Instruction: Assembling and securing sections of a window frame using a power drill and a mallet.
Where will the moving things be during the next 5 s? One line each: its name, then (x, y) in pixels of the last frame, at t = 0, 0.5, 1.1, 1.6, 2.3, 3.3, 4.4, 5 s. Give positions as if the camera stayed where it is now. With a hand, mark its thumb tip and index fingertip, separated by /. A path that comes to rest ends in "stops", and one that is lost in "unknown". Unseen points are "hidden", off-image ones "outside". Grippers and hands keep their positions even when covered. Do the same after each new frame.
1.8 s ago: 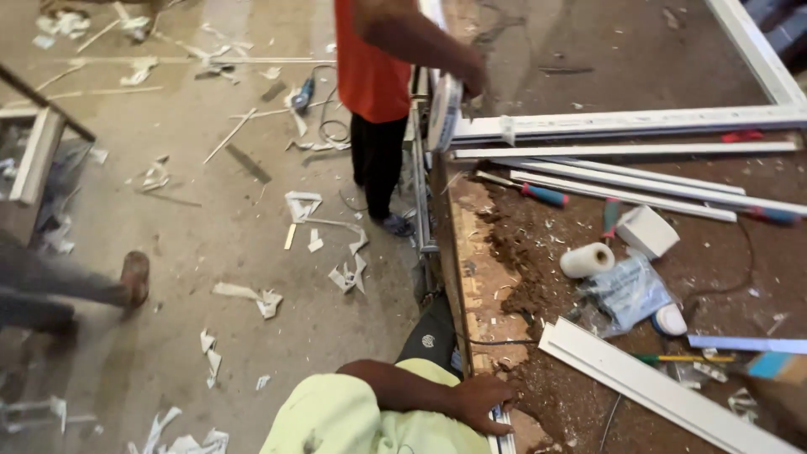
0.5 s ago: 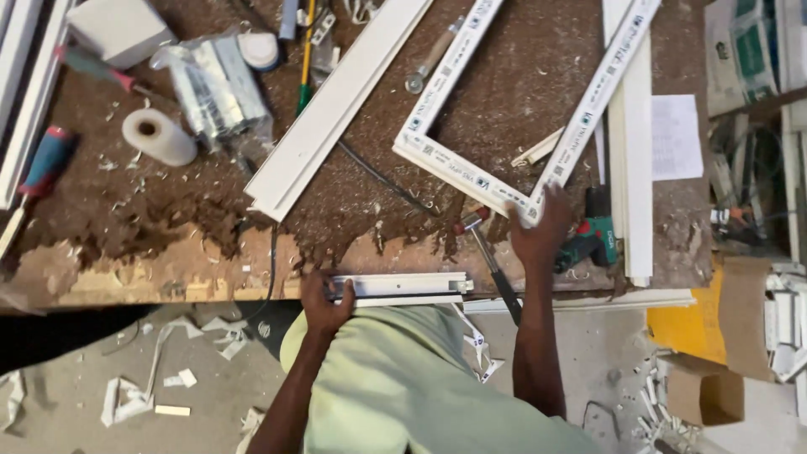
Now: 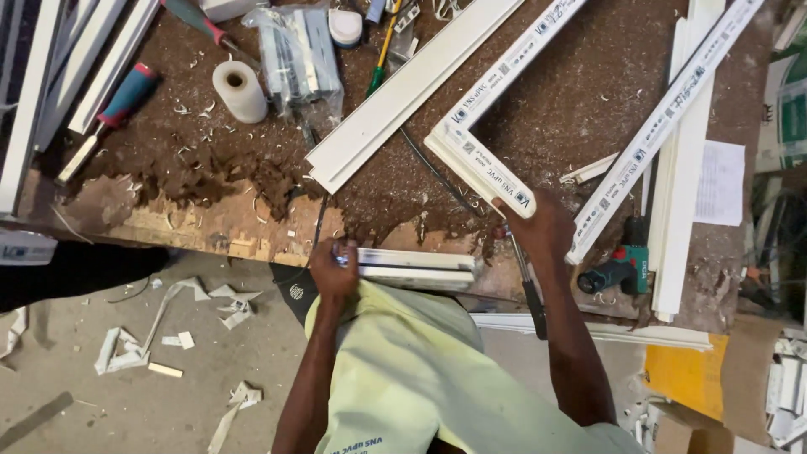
short white uPVC crossbar: (410, 267) (313, 278) (275, 298) (261, 336) (251, 402) (339, 400) (405, 168) (366, 176)
white rectangular window frame: (593, 82) (613, 132) (383, 73) (383, 40) (399, 97) (378, 103) (369, 138) (369, 138)
left hand: (346, 250)/(336, 261) (234, 288)/(238, 300) (216, 337)/(217, 348) (223, 374)/(226, 393) (225, 438)/outside outside (327, 253)/(349, 249) (375, 257)/(392, 253)
right hand: (494, 204)/(523, 192) (662, 261)/(687, 189) (312, 162)/(290, 147) (307, 204)/(302, 201) (465, 232)/(446, 180) (380, 254)/(375, 223) (441, 177)/(469, 116) (358, 183)/(356, 166)

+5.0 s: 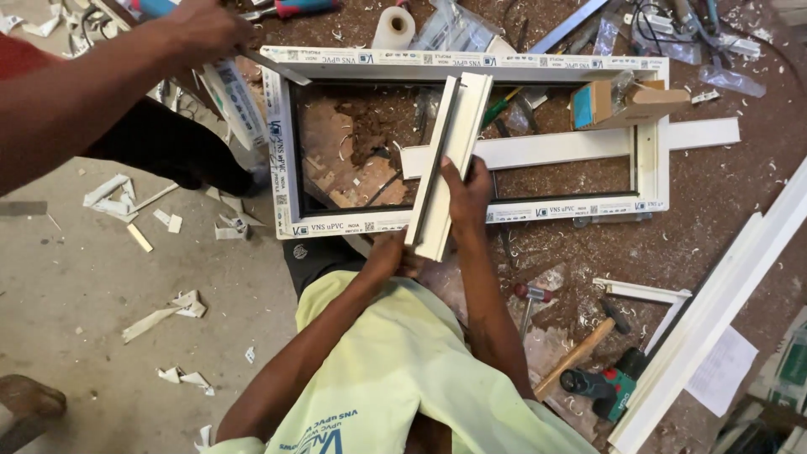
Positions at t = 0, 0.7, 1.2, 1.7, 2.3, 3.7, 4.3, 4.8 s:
short white uPVC crossbar: (448, 164) (419, 152) (445, 151) (414, 127) (421, 138) (439, 148) (460, 151) (430, 148)
white rectangular window frame: (469, 141) (461, 140) (442, 149) (442, 149) (463, 143) (480, 157) (494, 167) (480, 143)
left hand: (398, 224)/(409, 233) (399, 242)/(375, 204) (434, 224)/(411, 175) (434, 212)/(393, 176) (423, 218)/(396, 212) (427, 236)/(416, 229) (452, 235)/(441, 228) (432, 232)/(419, 219)
right hand: (445, 160)/(449, 151) (411, 164)/(427, 138) (442, 171)/(429, 154) (397, 158)/(424, 118) (411, 151)/(428, 114) (418, 167)/(433, 157) (531, 282)/(546, 277) (419, 97)/(424, 86)

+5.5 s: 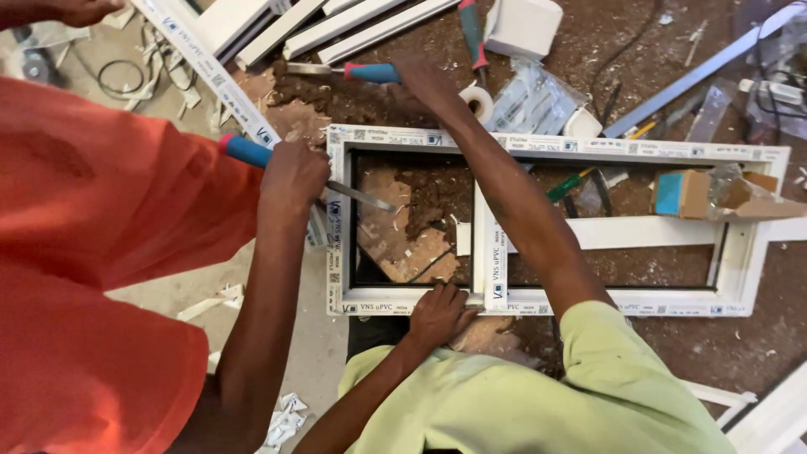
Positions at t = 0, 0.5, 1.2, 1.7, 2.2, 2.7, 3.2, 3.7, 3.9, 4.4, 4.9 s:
short white uPVC crossbar: (492, 233) (512, 227) (497, 231) (496, 228) (497, 225) (497, 225) (494, 237) (517, 250) (516, 262) stops
white rectangular window frame: (549, 227) (537, 251) (537, 251) (537, 251) (537, 251) (537, 251) (537, 251) (537, 251) (548, 272) (555, 277) (545, 283)
chisel with blue and red handle: (353, 72) (766, 427) (549, 390) (546, 388) (548, 369) (542, 335) (576, 341) (642, 434) (636, 411) (644, 396) (644, 396)
red-headed mallet with black grip: (569, 438) (569, 438) (569, 438) (569, 438) (569, 438) (569, 438) (569, 438) (569, 438) (569, 438) outside (551, 400)
left hand: (478, 311)/(462, 295) (511, 290)/(480, 268) (521, 286)/(494, 278) (521, 287)/(495, 270) (518, 264)/(490, 226) (517, 272)/(492, 237) (509, 293)/(487, 254) (521, 318)/(501, 277) (510, 351)/(501, 311) (507, 348)/(497, 327) (505, 348)/(491, 323)
right hand: (397, 91)/(396, 63) (800, 448)/outside (566, 378)/(560, 382) (559, 381)/(557, 380) (563, 341)/(558, 355) (548, 305)/(544, 328) (614, 318)/(608, 326) outside (679, 442)/(668, 438) (571, 439)/(589, 443) (548, 402)/(536, 395)

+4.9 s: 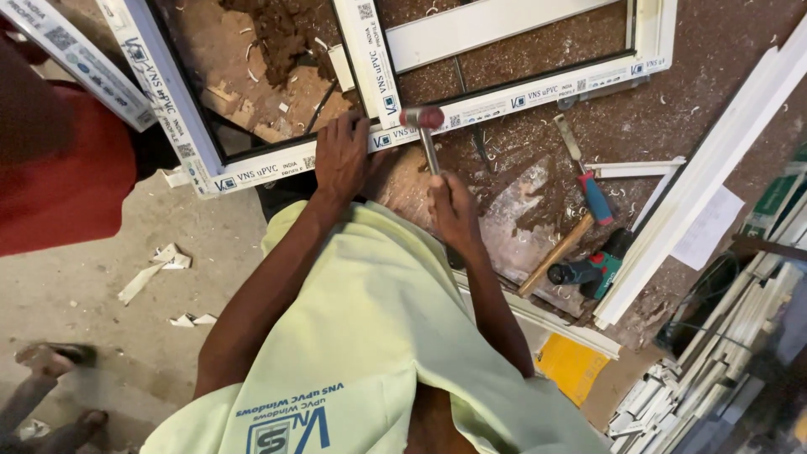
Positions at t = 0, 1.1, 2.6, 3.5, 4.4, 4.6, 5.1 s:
short white uPVC crossbar: (367, 48) (367, 48) (367, 48) (367, 48) outside outside (363, 3)
white rectangular window frame: (403, 48) (403, 42) (393, 32) (392, 26) outside stops
red-headed mallet with black grip: (435, 174) (452, 163) (429, 154) (431, 136) outside outside outside
left hand: (391, 150)/(367, 127) (385, 150)/(369, 124) (374, 131)/(376, 113) (374, 128)/(375, 112) (389, 9)/(333, 13) (385, 12)/(335, 19) (389, 21)/(341, 13)
right hand: (445, 188)/(437, 189) (441, 172)/(433, 196) (432, 162)/(427, 186) (432, 158)/(427, 183) outside/(375, 8) outside outside/(394, 25)

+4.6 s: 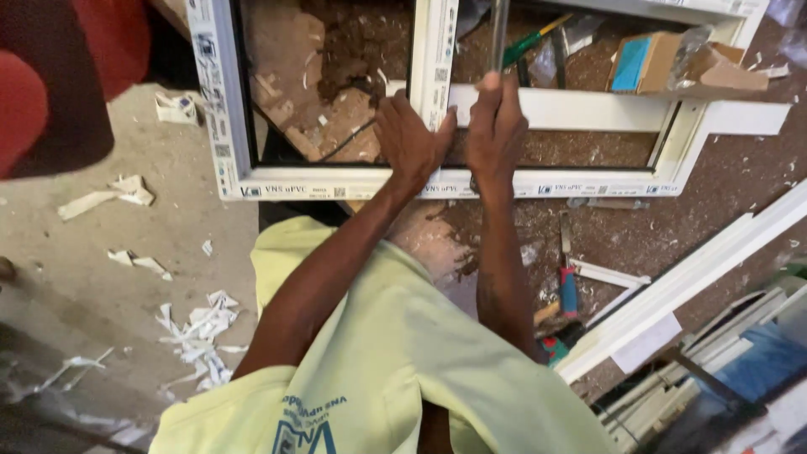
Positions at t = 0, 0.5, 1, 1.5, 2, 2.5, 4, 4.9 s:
short white uPVC crossbar: (434, 66) (430, 85) (420, 100) stops
white rectangular window frame: (467, 76) (467, 76) (454, 132) (456, 140) (447, 113) (452, 71) (454, 61) (478, 60)
red-headed mallet with black grip: (497, 57) (460, 91) (476, 243) (458, 269) (497, 240) (562, 233) hidden hidden
long flat white uPVC profile: (586, 111) (586, 111) (586, 111) (586, 111) (586, 111) (586, 111) (586, 111) (606, 60)
left hand: (455, 111)/(401, 99) (456, 119)/(411, 97) (374, 232)/(358, 202) (352, 218)/(353, 213) (354, 227)/(353, 219) (369, 218)/(364, 195) (364, 224)/(359, 199) (379, 206)/(376, 185)
right hand: (486, 80)/(471, 94) (468, 115)/(461, 128) (466, 251)/(455, 260) (451, 282)/(446, 286) (486, 248)/(478, 259) (567, 210)/(573, 212) outside (486, 82)/(506, 21)

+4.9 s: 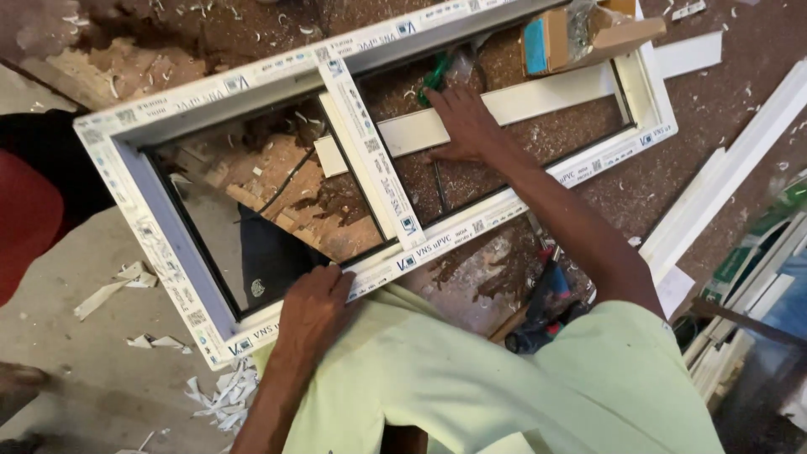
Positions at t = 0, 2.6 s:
white rectangular window frame: (403, 149) (402, 166)
left hand: (358, 301)/(349, 284) (359, 319)/(350, 299)

